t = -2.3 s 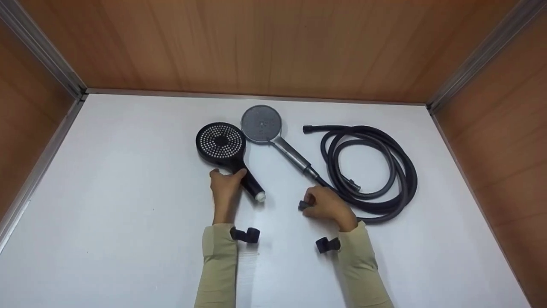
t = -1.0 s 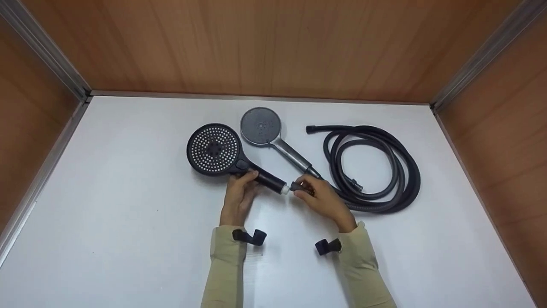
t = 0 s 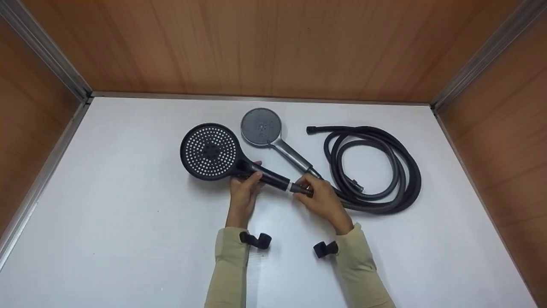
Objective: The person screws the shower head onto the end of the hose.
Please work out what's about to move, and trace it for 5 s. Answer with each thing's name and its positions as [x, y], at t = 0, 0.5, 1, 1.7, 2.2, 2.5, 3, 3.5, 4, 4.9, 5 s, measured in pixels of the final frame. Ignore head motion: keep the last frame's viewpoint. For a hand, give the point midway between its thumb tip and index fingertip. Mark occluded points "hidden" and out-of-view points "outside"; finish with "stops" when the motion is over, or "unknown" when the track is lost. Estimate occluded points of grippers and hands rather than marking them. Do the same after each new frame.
black shower head: [227, 159] [225, 160] [226, 160] [221, 165] [217, 171] stops
dark grey shower hose: [396, 174] [385, 174] stops

